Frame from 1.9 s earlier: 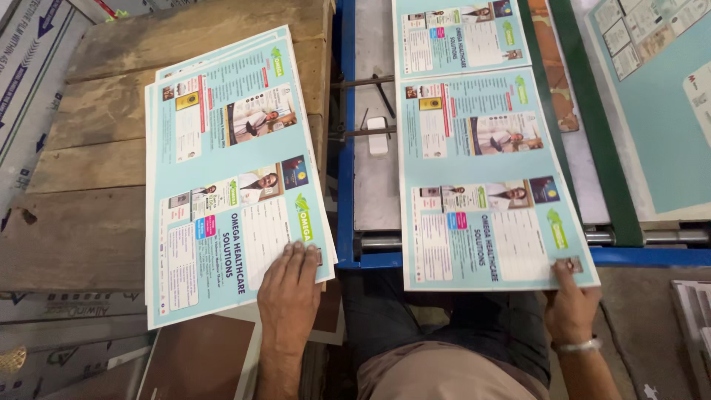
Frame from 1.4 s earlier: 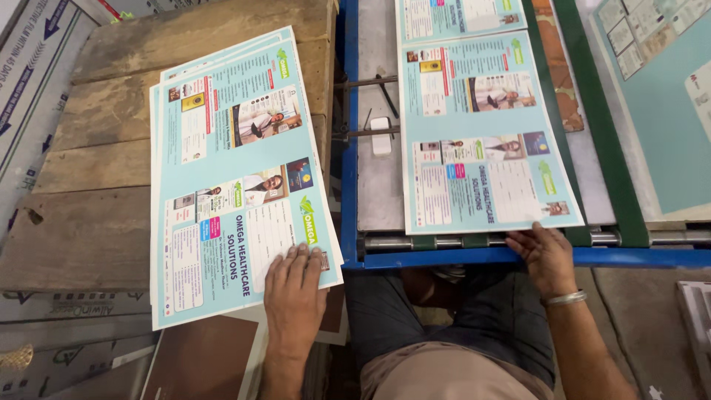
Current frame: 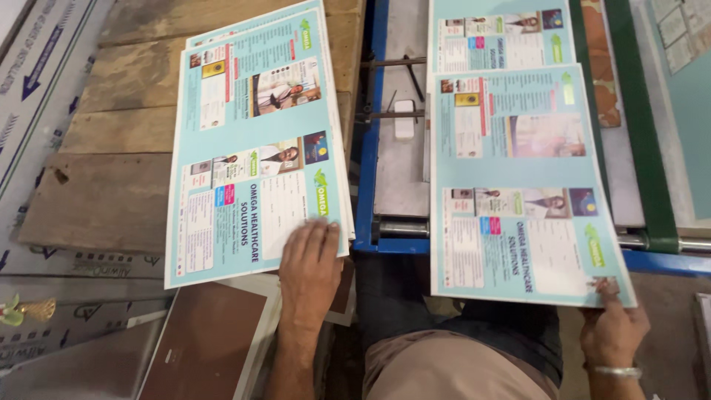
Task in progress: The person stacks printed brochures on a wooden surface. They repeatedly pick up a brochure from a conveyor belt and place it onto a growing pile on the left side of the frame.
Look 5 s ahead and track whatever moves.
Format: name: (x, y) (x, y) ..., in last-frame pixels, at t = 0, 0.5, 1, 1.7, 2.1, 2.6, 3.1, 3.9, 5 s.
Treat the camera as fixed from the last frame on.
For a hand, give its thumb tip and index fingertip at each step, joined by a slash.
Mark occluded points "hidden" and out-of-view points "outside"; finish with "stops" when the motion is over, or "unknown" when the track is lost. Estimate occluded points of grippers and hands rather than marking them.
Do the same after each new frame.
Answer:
light blue printed brochure: (522, 178) (538, 152) (552, 1) (552, 1) (552, 1) (552, 1) (552, 1) hidden hidden
light blue printed brochure: (258, 139) (258, 139) (257, 145) (412, 154) (539, 154) (527, 180) (527, 126) (535, 20) (535, 20)
light blue printed brochure: hidden hidden hidden (259, 134) (259, 134) (259, 134) (259, 134) (358, 159) (536, 161)
left hand: (335, 252)/(332, 225) (326, 249)/(326, 225) (315, 266)/(318, 228) (398, 273)/(376, 228) (328, 250)/(312, 220) (328, 249)/(317, 222) (321, 246)/(316, 227) (414, 273)/(413, 235) (329, 249)/(321, 224)
right hand: (607, 281)/(606, 273) (595, 252)/(595, 243) (561, 229)/(550, 222) (509, 230)/(506, 226) (606, 248)/(611, 241) (593, 283)/(592, 279) (583, 217)/(580, 211) (456, 272)/(441, 247) (578, 268)/(591, 255)

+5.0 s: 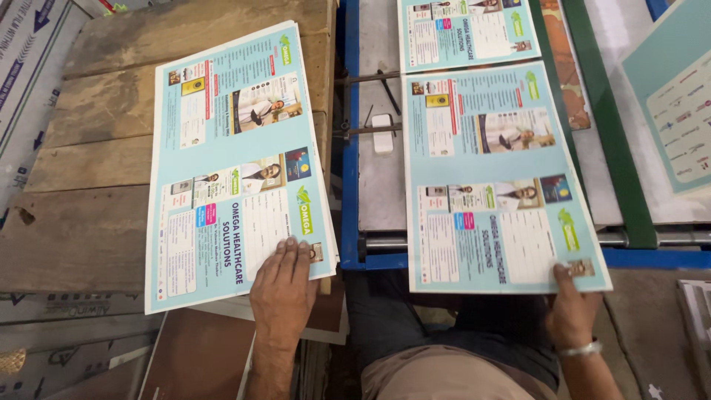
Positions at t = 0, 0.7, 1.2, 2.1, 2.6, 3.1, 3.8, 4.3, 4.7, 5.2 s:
light blue printed brochure: (494, 174) (478, 89) (478, 89) (478, 89) (478, 89) hidden hidden hidden hidden hidden
light blue printed brochure: (237, 161) (229, 159) (354, 158) (494, 189) (487, 138) (452, 25) stops
light blue printed brochure: hidden hidden (222, 164) (222, 164) (222, 164) (228, 162) (464, 149) (492, 186) (488, 151) (459, 90)
left hand: (313, 269)/(303, 243) (277, 270)/(274, 237) (439, 301)/(419, 250) (322, 270)/(317, 243) (324, 269)/(319, 244) (284, 261)/(288, 232) (334, 274)/(306, 240) (304, 257)/(297, 240) (309, 264)/(302, 248) (299, 274)/(295, 249)
right hand: (556, 267)/(567, 253) (530, 239)/(518, 234) (457, 246)/(451, 227) (568, 289)/(573, 281) (552, 219)/(552, 210) (496, 247)/(484, 236) (555, 231)/(556, 225) (582, 287)/(584, 278) (568, 237)/(570, 230) (539, 225)/(528, 220)

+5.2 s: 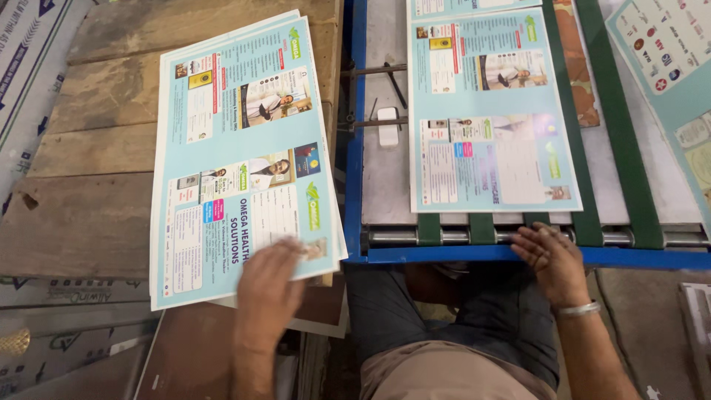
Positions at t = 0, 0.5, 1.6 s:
light blue printed brochure: (243, 156) (358, 148) (500, 171)
left hand: (303, 272)/(300, 247) (447, 301)/(427, 251) (320, 254)/(319, 238)
right hand: (544, 229)/(532, 224) (457, 250)/(446, 229) (569, 266)/(572, 259)

